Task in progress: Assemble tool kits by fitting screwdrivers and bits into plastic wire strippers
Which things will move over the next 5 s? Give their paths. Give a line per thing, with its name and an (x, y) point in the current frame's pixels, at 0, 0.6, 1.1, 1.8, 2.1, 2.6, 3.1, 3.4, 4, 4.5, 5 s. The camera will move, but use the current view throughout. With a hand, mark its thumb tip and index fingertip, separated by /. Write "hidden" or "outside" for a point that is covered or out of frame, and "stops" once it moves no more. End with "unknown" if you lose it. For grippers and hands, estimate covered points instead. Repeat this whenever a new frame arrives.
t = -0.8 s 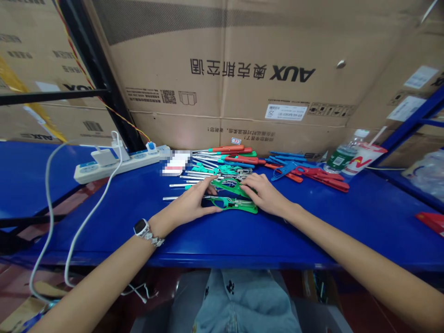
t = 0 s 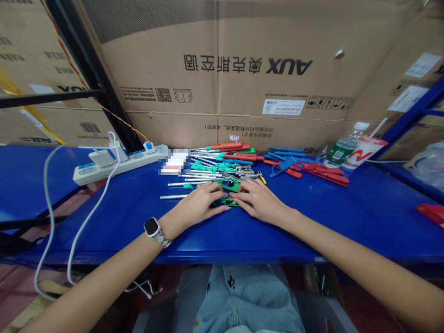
green plastic handle cover shell: (234, 186) (234, 186) (234, 186) (234, 186) (234, 186) (232, 185) (234, 179) (236, 184) (230, 197) stops
left hand: (230, 208)/(230, 199) (218, 208)/(219, 196) (202, 196)/(210, 197) (201, 195)/(205, 201) (202, 199)/(208, 197) (211, 182)/(217, 181) (219, 182)/(221, 177) (219, 180)/(220, 180) (204, 181)/(211, 181) (213, 190)/(216, 189) (224, 207)/(222, 195)
right hand: (233, 201)/(229, 199) (224, 205)/(224, 202) (220, 207)/(227, 204) (221, 206)/(227, 203) (222, 206)/(226, 201) (234, 187)/(235, 183) (236, 180)/(236, 180) (235, 186)/(233, 184) (230, 203)/(226, 192) (228, 205)/(223, 195) (230, 203)/(228, 196)

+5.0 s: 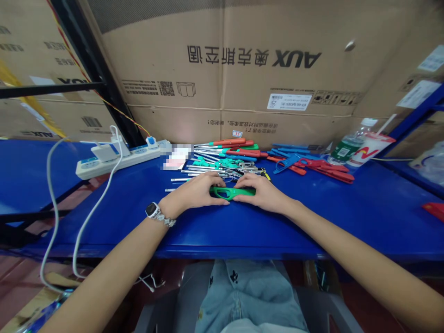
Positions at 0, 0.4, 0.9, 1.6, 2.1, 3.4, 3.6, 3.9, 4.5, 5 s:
green lighter-style body with long metal tube: (222, 194) (222, 194) (224, 193) (225, 193) (224, 193) (224, 192) (224, 193) (224, 193) (229, 168) (239, 155)
green plastic handle cover shell: (234, 192) (233, 192) (236, 192) (237, 191) (236, 190) (236, 190) (237, 190) (235, 193) (238, 176) (243, 168)
left hand: (228, 203)/(226, 191) (230, 201)/(227, 192) (233, 201)/(229, 192) (231, 199)/(228, 193) (233, 199)/(233, 189) (234, 200)/(226, 192) (234, 201)/(225, 193) (232, 201)/(228, 190) (221, 170)/(210, 183) (254, 143)/(251, 158)
right hand: (234, 199)/(231, 192) (233, 199)/(229, 191) (236, 198)/(231, 191) (239, 196)/(236, 191) (238, 194)/(235, 190) (239, 195)/(238, 190) (241, 196)/(239, 191) (236, 201)/(231, 190) (242, 183)/(241, 186) (235, 176)/(237, 167)

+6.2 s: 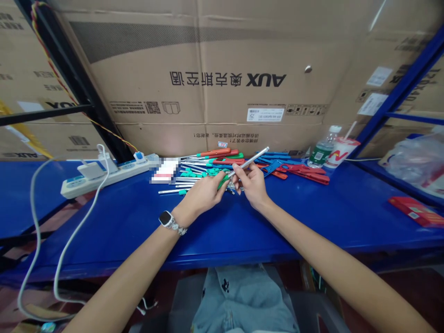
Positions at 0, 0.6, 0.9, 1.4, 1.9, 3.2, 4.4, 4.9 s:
green lighter-style body with long metal tube: (222, 182) (223, 177) (210, 175) (213, 174) (213, 173) (209, 192) (214, 203) (215, 203)
green plastic handle cover shell: (213, 189) (213, 186) (214, 193) (218, 188) (219, 184) (220, 190) (224, 185) (224, 181)
left hand: (227, 182)/(225, 184) (226, 181)/(224, 184) (216, 155)/(214, 167) (216, 156)/(220, 166) (211, 155)/(218, 166) (209, 199)/(201, 204) (214, 209)/(209, 179) (220, 210)/(220, 197)
right hand: (232, 165)/(238, 170) (227, 166)/(234, 174) (216, 177)/(218, 188) (215, 186)/(223, 198) (212, 187)/(214, 196) (219, 198)/(225, 199) (231, 182)/(227, 184) (228, 183)/(225, 181)

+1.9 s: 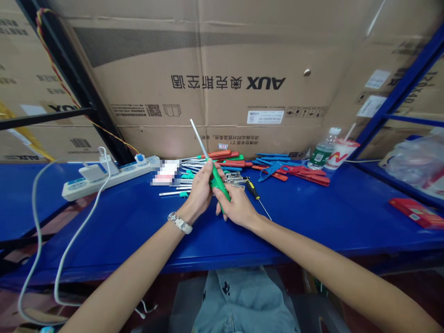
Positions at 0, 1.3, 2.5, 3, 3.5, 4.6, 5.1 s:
green lighter-style body with long metal tube: (214, 175) (211, 194) (216, 205) (216, 205) (214, 205) stops
left hand: (212, 157)/(219, 167) (210, 201)/(202, 206) (215, 211)/(210, 180) (221, 211)/(221, 199) (219, 212)/(220, 201) (211, 213)/(212, 202) (204, 210)/(209, 206)
right hand: (213, 189)/(215, 197) (221, 200)/(226, 201) (232, 184)/(228, 186) (229, 185)/(226, 182) (223, 207)/(218, 203) (224, 214)/(215, 210) (223, 213)/(214, 210)

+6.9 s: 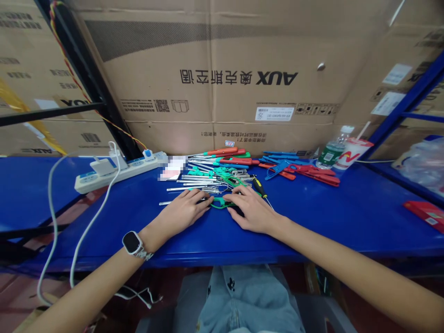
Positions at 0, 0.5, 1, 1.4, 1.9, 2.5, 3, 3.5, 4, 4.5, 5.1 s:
green lighter-style body with long metal tube: (219, 202) (220, 202) (223, 199) (223, 198) (223, 198) (230, 195) (228, 196) (224, 196) (225, 197) (226, 198) (222, 199)
green plastic handle cover shell: (228, 178) (228, 178) (234, 179) (233, 174) (238, 179) (250, 184) (247, 189) (248, 175) (250, 179) (245, 187) (244, 184)
left hand: (209, 207)/(214, 200) (220, 208)/(221, 202) (222, 204)/(221, 200) (222, 205)/(222, 197) (222, 206)/(221, 190) (242, 201)/(247, 196) (241, 201)/(246, 197) (236, 202)/(242, 197) (236, 202)/(244, 197) (233, 202)/(238, 193) (225, 207)/(220, 194)
right hand: (229, 209)/(222, 200) (229, 210)/(222, 202) (235, 185)/(234, 178) (235, 179)/(233, 177) (232, 184)/(233, 168) (252, 191)/(249, 186) (253, 194)/(250, 191) (240, 184)/(245, 176) (242, 186)/(245, 181) (247, 192)/(244, 184) (242, 190)/(241, 181)

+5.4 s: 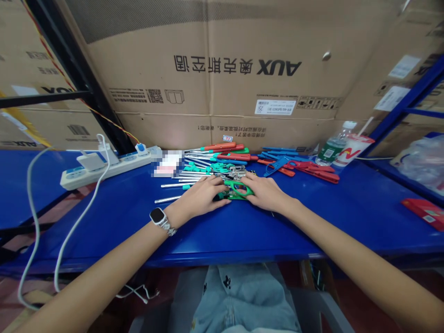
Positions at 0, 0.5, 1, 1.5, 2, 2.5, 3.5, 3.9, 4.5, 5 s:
green lighter-style body with long metal tube: (219, 196) (220, 195) (220, 195) (213, 194) (208, 195) (208, 196) (211, 179) (220, 171) (187, 180) (194, 175)
green plastic handle cover shell: (239, 190) (238, 191) (243, 183) (225, 191) (219, 192) (218, 194) (220, 186) (226, 181) (177, 200) (178, 185)
left hand: (230, 200)/(228, 193) (230, 200)/(225, 197) (225, 200)/(221, 184) (217, 208)/(214, 186) (216, 210)/(214, 189) (216, 205)/(214, 192) (195, 167)/(189, 182) (232, 161)/(235, 174) (212, 170)/(200, 173) (205, 175)/(198, 182)
right hand: (241, 190)/(240, 187) (243, 191)/(239, 190) (234, 190)/(237, 177) (219, 200)/(221, 189) (213, 202)/(214, 191) (213, 204)/(213, 192) (218, 193)/(221, 188) (219, 183)/(219, 174) (226, 172)/(224, 177) (205, 165)/(208, 167)

